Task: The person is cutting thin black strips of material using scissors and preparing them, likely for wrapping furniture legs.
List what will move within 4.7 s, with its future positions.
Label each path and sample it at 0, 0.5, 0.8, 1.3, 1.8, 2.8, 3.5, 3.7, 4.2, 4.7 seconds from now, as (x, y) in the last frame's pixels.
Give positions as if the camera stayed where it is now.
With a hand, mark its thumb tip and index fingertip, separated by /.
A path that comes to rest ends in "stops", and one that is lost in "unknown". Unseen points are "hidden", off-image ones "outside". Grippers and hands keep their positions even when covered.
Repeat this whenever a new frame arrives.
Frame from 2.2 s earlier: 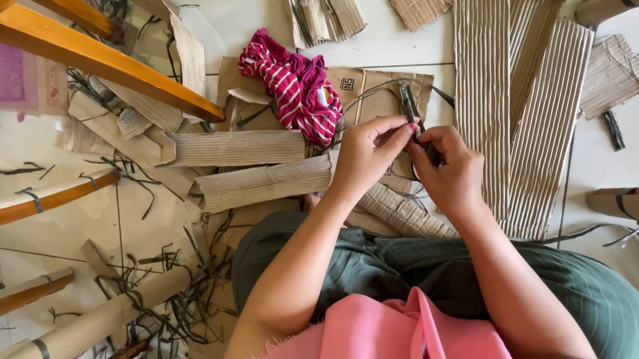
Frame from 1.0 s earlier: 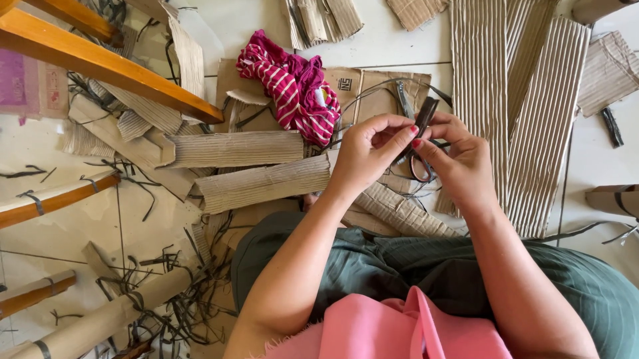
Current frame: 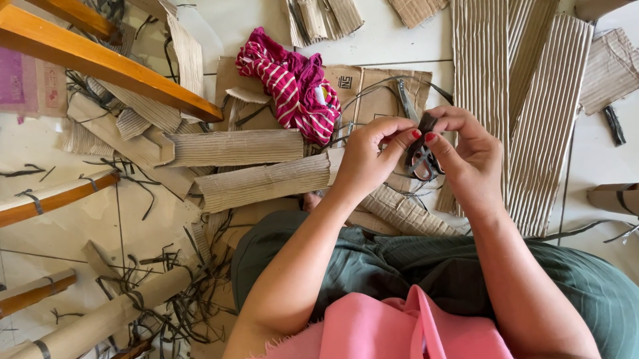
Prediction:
left hand: (417, 129)/(420, 127) (426, 137)/(429, 121) (436, 143)/(430, 128) (417, 129)/(418, 124) (419, 131)/(424, 126) (417, 128)/(423, 123) (414, 128)/(421, 121) (412, 126)/(415, 111) (413, 134)/(410, 115) (413, 140)/(405, 113)
right hand: (425, 133)/(430, 129) (428, 132)/(437, 132) (424, 135)/(433, 133) (426, 135)/(436, 134) (432, 135)/(440, 133) (436, 135)/(428, 130) (432, 139)/(417, 140) (437, 135)/(421, 135) (430, 137)/(437, 118) (438, 130)/(442, 122)

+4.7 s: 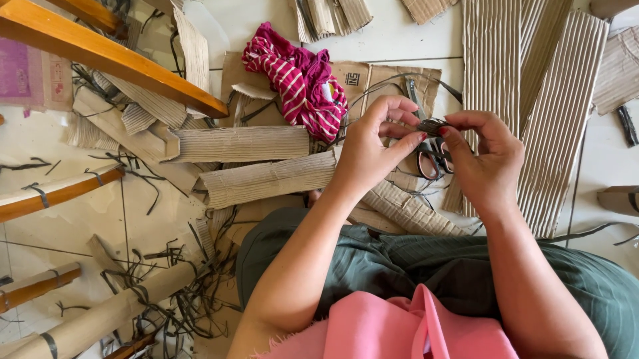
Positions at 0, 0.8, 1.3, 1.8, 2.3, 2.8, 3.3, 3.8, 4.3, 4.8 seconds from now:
long black plastic strip: (431, 129) (424, 151) (426, 160) (417, 162) (414, 160) (403, 136) (451, 122) (393, 135) (440, 100) (447, 139)
left hand: (421, 137)/(414, 109) (415, 149)/(419, 99) (424, 137)/(416, 101) (420, 137)/(416, 99) (416, 133)/(414, 102) (384, 105)/(377, 86) (415, 157)/(410, 159) (352, 94)/(365, 99) (430, 137)/(440, 134) (430, 165)/(435, 152)
right hand: (447, 127)/(451, 119) (425, 148)/(436, 116) (425, 144)/(433, 120) (424, 138)/(428, 129) (424, 137)/(431, 134) (428, 147)/(427, 137) (505, 106)/(500, 119) (412, 171)/(425, 176) (443, 135)/(460, 97) (451, 130)/(445, 118)

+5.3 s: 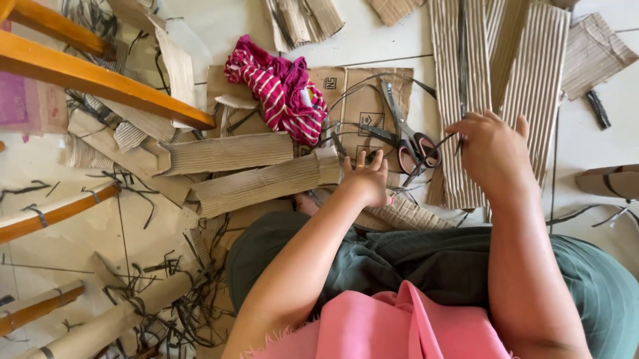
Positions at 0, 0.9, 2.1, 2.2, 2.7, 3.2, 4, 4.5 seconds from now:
wide black plastic strip: (379, 135) (379, 135) (378, 130) (382, 129) (398, 136) (399, 140) (391, 149) (400, 144)
left hand: (388, 200)/(386, 159) (392, 163)/(392, 135) (370, 142)/(358, 116) (378, 136)/(371, 112) (399, 125)/(401, 113) (413, 138)/(410, 113) (402, 122)/(406, 117) (401, 127)/(403, 114)
right hand: (487, 154)/(448, 130) (502, 109)/(490, 89) (385, 137)/(385, 133) (386, 136)/(384, 131) (394, 146)/(395, 150) (402, 148)/(398, 152) (411, 122)/(417, 117) (402, 119)/(414, 115)

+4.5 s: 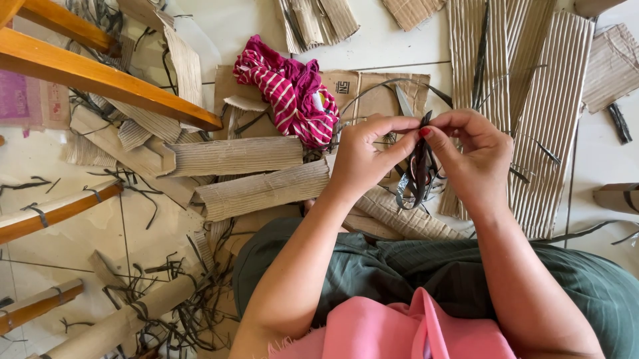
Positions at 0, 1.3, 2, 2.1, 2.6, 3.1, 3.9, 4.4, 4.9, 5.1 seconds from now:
wide black plastic strip: (420, 155) (413, 152) (425, 133) (424, 134) (429, 140) (430, 143) (431, 144) (429, 141) stops
left hand: (418, 135)/(421, 122) (429, 137)/(423, 124) (416, 127)/(419, 120) (416, 127)/(419, 120) (422, 135)/(428, 130) (426, 139)/(431, 133) (427, 142)/(430, 135) (433, 142)/(429, 136) (430, 138)/(426, 134) (426, 136)/(422, 132)
right hand: (419, 126)/(432, 123) (432, 127)/(439, 120) (421, 138)/(439, 131) (423, 141)/(444, 127) (423, 148)/(441, 130) (426, 151)/(449, 135) (426, 150)/(447, 141) (429, 145)/(445, 143) (428, 140)/(446, 141) (426, 140)/(443, 143)

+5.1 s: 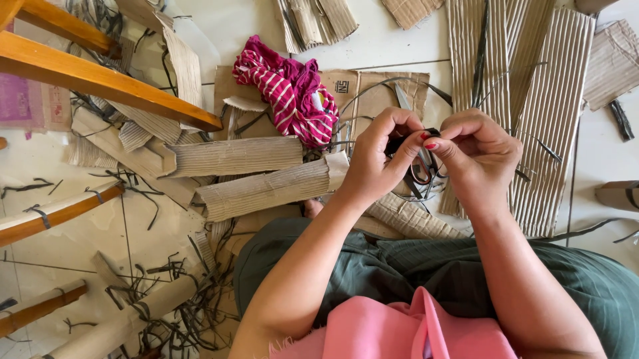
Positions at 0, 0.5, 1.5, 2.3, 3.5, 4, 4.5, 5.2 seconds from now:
wide black plastic strip: (427, 135) (427, 132) (418, 150) (369, 150) (365, 159) (302, 107) (391, 159) (392, 168)
left hand: (425, 133)/(421, 130) (420, 129)/(414, 124) (424, 135)/(423, 129) (335, 90)/(339, 92) (388, 166)/(386, 179) (250, 90)/(272, 93) (416, 122)/(416, 153) (375, 113)/(409, 94)
right hand: (424, 138)/(442, 140) (435, 127)/(448, 131) (434, 133)/(439, 126) (412, 184)/(413, 160) (447, 124)/(472, 100) (473, 121)/(479, 138) (448, 176)/(449, 159) (419, 209)/(414, 175)

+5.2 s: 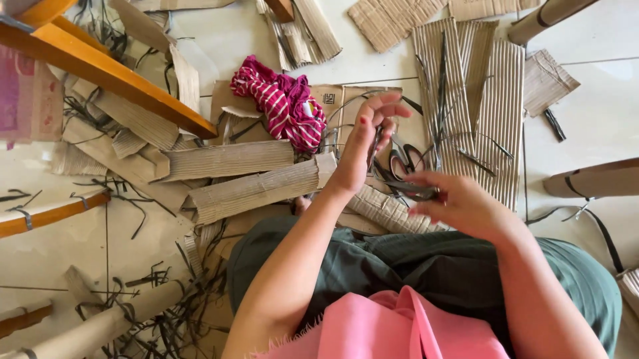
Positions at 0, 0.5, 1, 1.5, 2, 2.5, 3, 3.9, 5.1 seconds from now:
wide black plastic strip: (384, 172) (424, 173) (419, 166) (422, 164) (431, 160) (423, 140) (422, 153) (425, 149) (426, 156)
left hand: (365, 118)/(399, 98) (418, 142)/(428, 77) (420, 143)/(411, 103) (416, 141)/(411, 109) (417, 150)/(423, 148) (425, 146)/(428, 150) (419, 140)/(420, 148) (421, 145)/(419, 150) (411, 141)/(418, 138)
right hand: (413, 211)/(407, 178) (420, 157)/(421, 151) (436, 148)/(426, 152) (432, 150)/(424, 152) (438, 144)/(436, 144) (430, 144)/(428, 142) (424, 145)/(429, 139) (438, 146)/(431, 136) (454, 134)/(443, 147)

